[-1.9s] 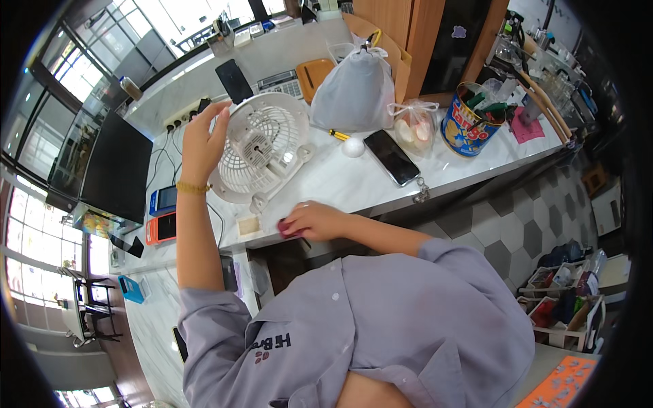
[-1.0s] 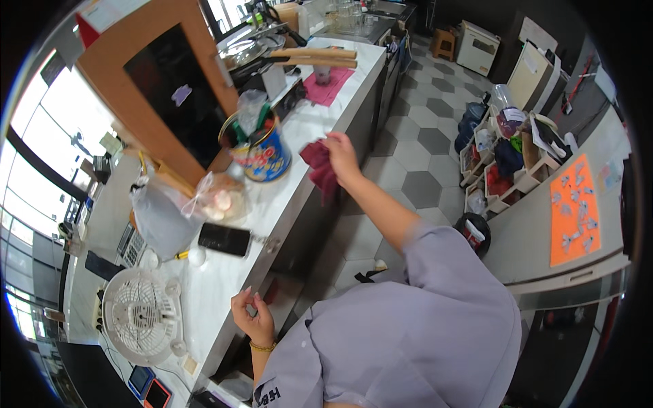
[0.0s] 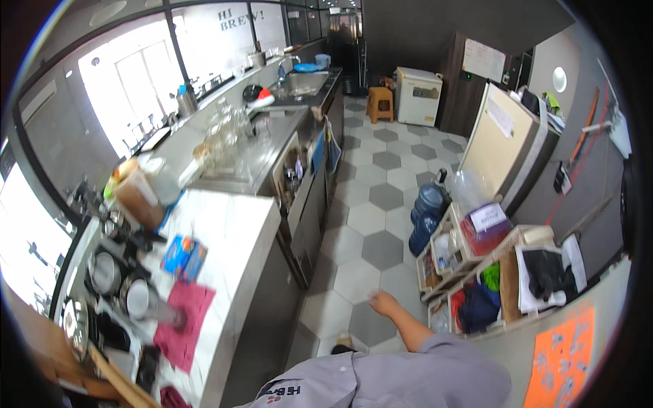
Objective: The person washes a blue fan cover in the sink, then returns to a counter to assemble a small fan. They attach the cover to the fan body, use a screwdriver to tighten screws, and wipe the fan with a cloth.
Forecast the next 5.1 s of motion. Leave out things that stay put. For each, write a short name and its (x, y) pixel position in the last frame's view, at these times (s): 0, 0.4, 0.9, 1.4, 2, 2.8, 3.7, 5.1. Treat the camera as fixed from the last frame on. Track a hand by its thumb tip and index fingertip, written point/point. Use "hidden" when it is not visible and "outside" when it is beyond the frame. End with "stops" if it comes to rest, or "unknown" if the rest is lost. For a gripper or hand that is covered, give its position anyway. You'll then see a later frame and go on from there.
translucent fan blade: hidden hidden hidden (327, 55) (316, 62) (315, 73) (313, 87) (320, 85)
left hand: (283, 379)/(279, 383) (306, 282)/(298, 291) (323, 228)/(320, 233) (344, 105)/(343, 105) (324, 93)/(323, 93) (325, 88)/(322, 89) (316, 89)/(311, 90) (323, 87)/(318, 89)
right hand: (367, 304)/(369, 299) (441, 315)/(444, 317) (416, 214)/(417, 216) (362, 120)/(361, 120) (311, 73)/(311, 71) (311, 87)/(308, 86) (306, 70)/(304, 67) (313, 68)/(312, 70)

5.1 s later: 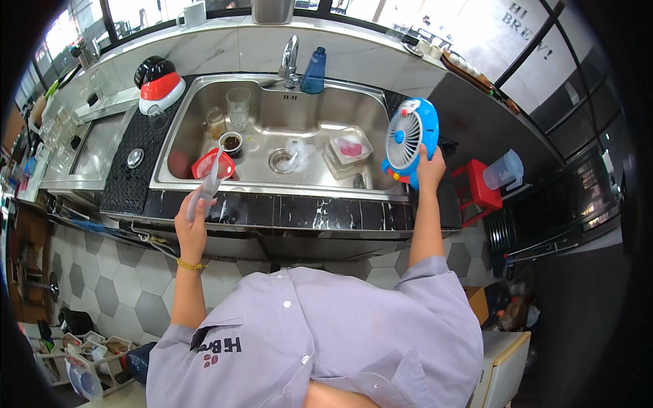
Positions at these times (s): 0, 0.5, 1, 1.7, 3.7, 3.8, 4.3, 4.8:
blue cartoon fan cover: (410, 141) (403, 135) (336, 168) (289, 120) (240, 172) (244, 174) (274, 180) (272, 176)
translucent fan blade: (209, 187) (204, 199) (181, 226) (103, 302) (108, 278) (117, 293) hidden hidden
left hand: (201, 198)/(202, 186) (198, 207)/(191, 190) (182, 235)/(179, 219) (102, 312)/(101, 302) (111, 278)/(113, 275) (121, 288)/(120, 285) (133, 301)/(132, 299) (135, 301)/(136, 301)
right hand: (424, 143)/(424, 143) (427, 147)/(425, 149) (370, 184)/(371, 172) (319, 134)/(322, 127) (266, 198)/(264, 187) (269, 202)/(270, 191) (297, 203)/(305, 199) (298, 193)/(310, 191)

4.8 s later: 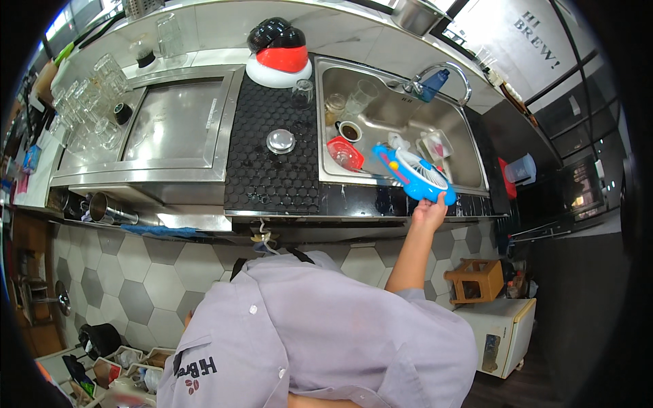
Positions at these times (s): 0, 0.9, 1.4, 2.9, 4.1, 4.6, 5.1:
blue cartoon fan cover: (416, 172) (414, 182) (401, 157) hidden hidden hidden hidden
left hand: (198, 308)/(195, 306) (204, 313)/(201, 311) (192, 327)/(190, 327) (89, 334)/(93, 337) unknown
right hand: (445, 189)/(444, 187) (441, 184)/(440, 185) (417, 155)/(429, 157) unknown

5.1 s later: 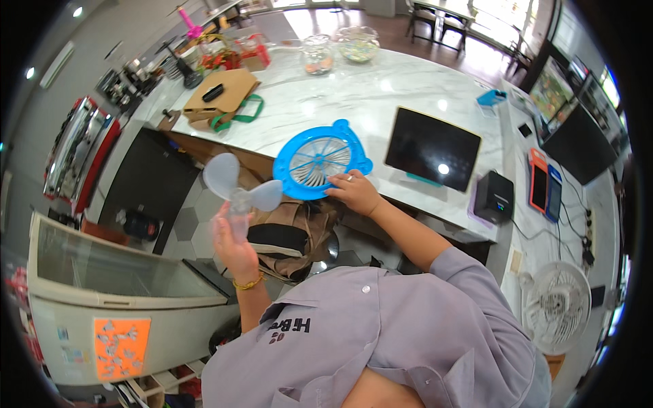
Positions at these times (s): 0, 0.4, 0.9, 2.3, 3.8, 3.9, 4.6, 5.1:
blue cartoon fan cover: (319, 161) (337, 133) stops
translucent fan blade: (241, 197) (307, 173) (507, 275) (538, 324) (537, 324) (537, 324) (543, 321) (545, 321)
white fan body: (555, 306) (555, 306) (555, 306) (567, 312) stops
left hand: (216, 219)/(223, 203) (280, 190)/(290, 178) (472, 263)/(503, 242) (564, 295)/(578, 302) stops
right hand: (340, 195)/(329, 192) (343, 189)/(347, 165) (486, 265)/(508, 271) (528, 319)/(537, 326) (527, 319)/(535, 325) (527, 319)/(534, 325) (528, 322)/(540, 327) (530, 319)/(540, 326)

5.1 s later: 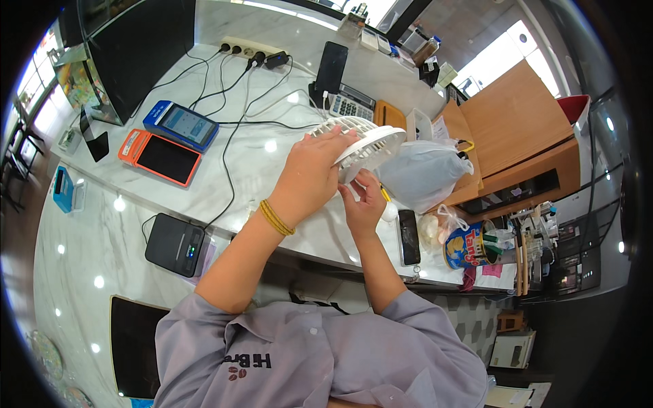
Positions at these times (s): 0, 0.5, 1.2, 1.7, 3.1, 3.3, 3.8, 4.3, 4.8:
blue cartoon fan cover: (144, 407) (144, 407) (144, 407) (144, 407) (144, 407) outside outside (258, 307) (340, 252)
translucent fan blade: (352, 171) (359, 182) (342, 171) (331, 164) (337, 155) stops
white fan body: (360, 146) (360, 148) (351, 165) (335, 161) (339, 153) stops
left hand: (331, 159)/(356, 138) (336, 164)/(359, 140) (331, 137)/(341, 118) (328, 106)/(321, 122) outside outside outside (230, 368)/(219, 351) (252, 255)/(251, 243)
right hand: (338, 187)/(352, 173) (340, 191)/(353, 181) (337, 174)/(349, 157) (334, 163)/(331, 157) (320, 199)/(329, 175) (305, 204)/(311, 179) (306, 224)/(309, 204) (316, 297)/(318, 300) (375, 267)/(383, 265)

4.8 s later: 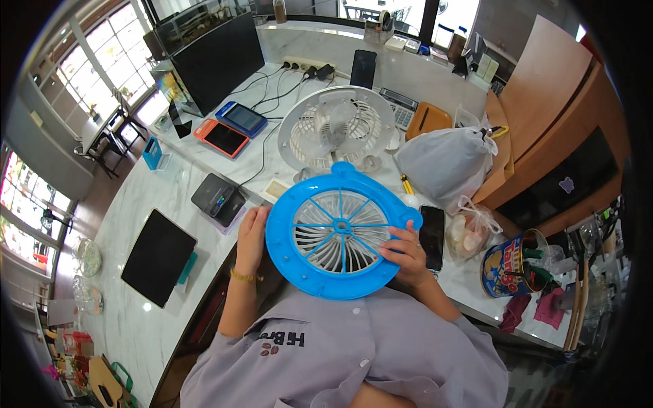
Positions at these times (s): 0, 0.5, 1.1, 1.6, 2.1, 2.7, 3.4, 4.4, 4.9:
blue cartoon fan cover: (340, 231) (331, 229) (310, 225) (299, 210) (307, 210) (313, 204) (322, 198) (321, 194) (321, 182)
white fan body: (337, 129) (337, 129) (337, 135) (341, 137) (335, 134) (335, 134) (335, 134) (334, 148) (332, 144)
left hand: (262, 214)/(268, 208) (298, 193)/(288, 176) (293, 178)/(292, 169) (285, 184)/(288, 170) (280, 191)/(286, 179) (279, 183)/(284, 174) (277, 186)/(282, 177) (274, 189)/(276, 181) (264, 191)/(269, 184)
right hand: (378, 258)/(380, 254) (378, 250)/(383, 242) (359, 243)/(362, 234) (346, 231)/(354, 222) (352, 224)/(359, 214) (363, 207)/(364, 194) (373, 201)/(377, 187) (376, 205)/(384, 196) (380, 191)/(392, 183)

